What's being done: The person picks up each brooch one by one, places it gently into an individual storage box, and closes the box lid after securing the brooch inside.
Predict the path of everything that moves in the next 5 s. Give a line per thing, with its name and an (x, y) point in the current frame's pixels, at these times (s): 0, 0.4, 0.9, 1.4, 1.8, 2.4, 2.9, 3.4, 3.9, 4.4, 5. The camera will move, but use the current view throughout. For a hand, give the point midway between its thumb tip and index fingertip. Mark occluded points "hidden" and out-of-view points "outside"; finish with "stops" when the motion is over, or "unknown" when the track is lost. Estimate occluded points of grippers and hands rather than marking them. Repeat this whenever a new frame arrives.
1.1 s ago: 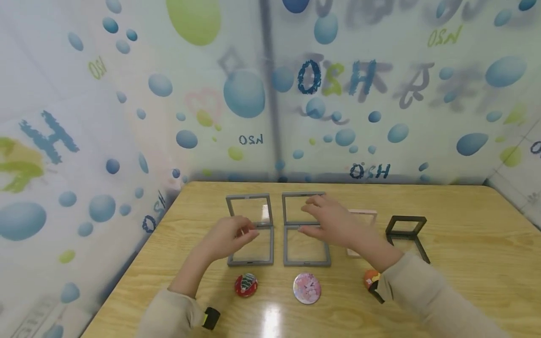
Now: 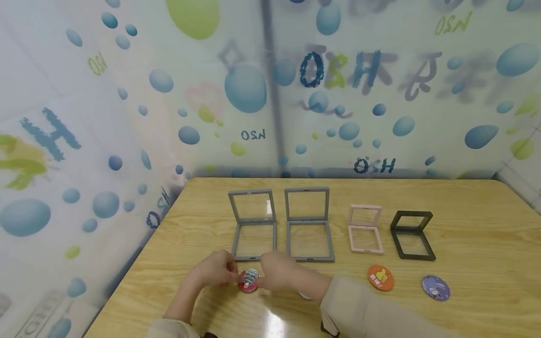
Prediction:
red round brooch: (249, 281) (249, 280) (249, 280) (249, 281) (252, 278) (253, 252) (253, 238) stops
left hand: (234, 279) (235, 281) (236, 282) (238, 280) (239, 276) (242, 250) (241, 236) stops
right hand: (258, 281) (258, 285) (256, 286) (255, 287) (258, 283) (257, 263) (256, 246) (259, 246) (259, 246) (256, 247) (260, 253)

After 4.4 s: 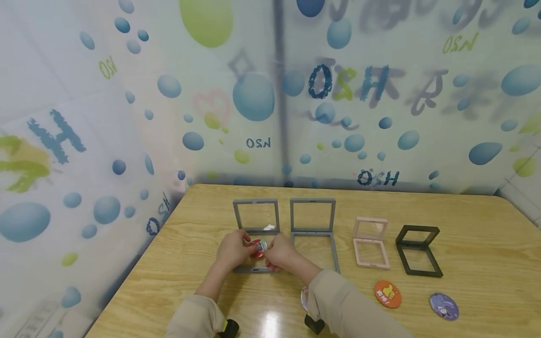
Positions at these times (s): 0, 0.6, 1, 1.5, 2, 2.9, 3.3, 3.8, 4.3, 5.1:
gray hinged display box: (257, 238) (257, 238) (257, 238) (257, 238) (257, 239) (257, 245) (257, 250) stops
left hand: (249, 246) (248, 244) (233, 230) (225, 207) (227, 200) (230, 219) (229, 226) (229, 232) (230, 240) (236, 249)
right hand: (260, 257) (265, 263) (268, 271) (268, 272) (268, 276) (272, 275) (274, 273) stops

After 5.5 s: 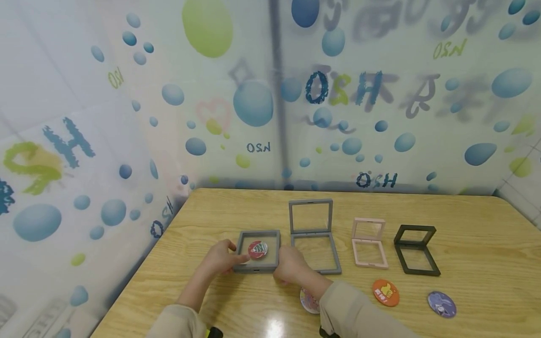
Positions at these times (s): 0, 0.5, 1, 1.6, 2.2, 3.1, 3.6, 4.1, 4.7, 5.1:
left hand: (237, 254) (241, 247) (250, 245) (249, 247) (249, 248) stops

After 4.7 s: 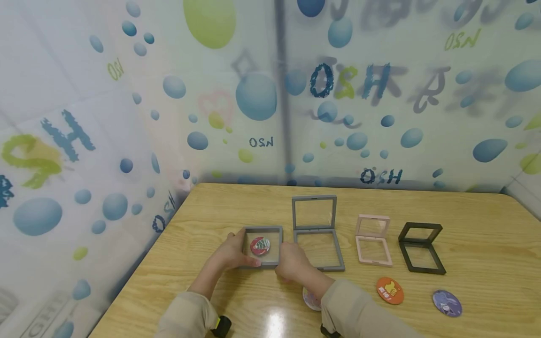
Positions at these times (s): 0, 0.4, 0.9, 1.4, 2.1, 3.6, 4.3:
pink round brooch: (312, 298) (312, 298) (312, 298) (318, 295) (317, 290) (316, 242) (317, 246)
left hand: (248, 245) (247, 245) (270, 253) (296, 297) (298, 295) (301, 242) (304, 246)
right hand: (278, 271) (278, 269) (303, 269) (323, 290) (322, 288) (321, 245) (322, 250)

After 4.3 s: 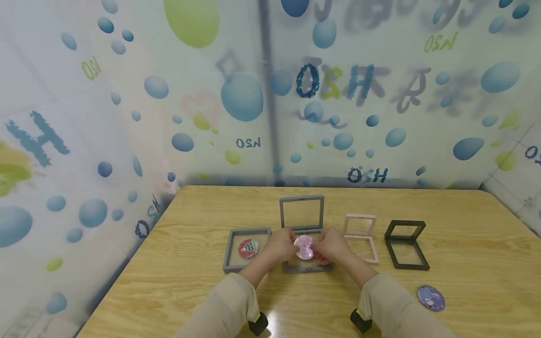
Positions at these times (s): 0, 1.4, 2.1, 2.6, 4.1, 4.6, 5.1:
gray hinged display box: (304, 236) (304, 236) (304, 236) (303, 238) (304, 248) stops
left hand: (293, 247) (286, 239) (271, 202) (276, 199) (282, 222) (285, 237) (284, 241)
right hand: (310, 251) (312, 254) (312, 266) (314, 263) (318, 265) stops

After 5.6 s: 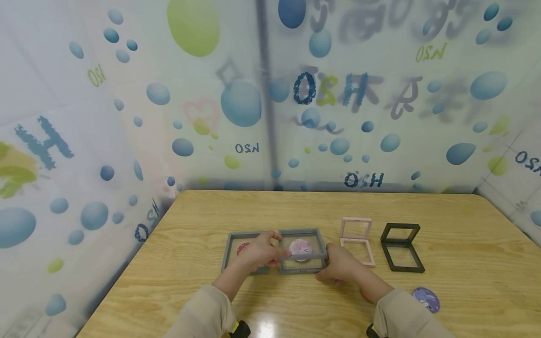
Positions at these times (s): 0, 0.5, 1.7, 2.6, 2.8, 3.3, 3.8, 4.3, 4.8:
left hand: (282, 247) (283, 248) (292, 246) (292, 247) (292, 247) (300, 252) (335, 274) (361, 296) (359, 295)
right hand: (316, 270) (316, 270) (316, 270) (315, 270) (316, 270) (323, 275) (352, 276) (375, 290) (373, 290)

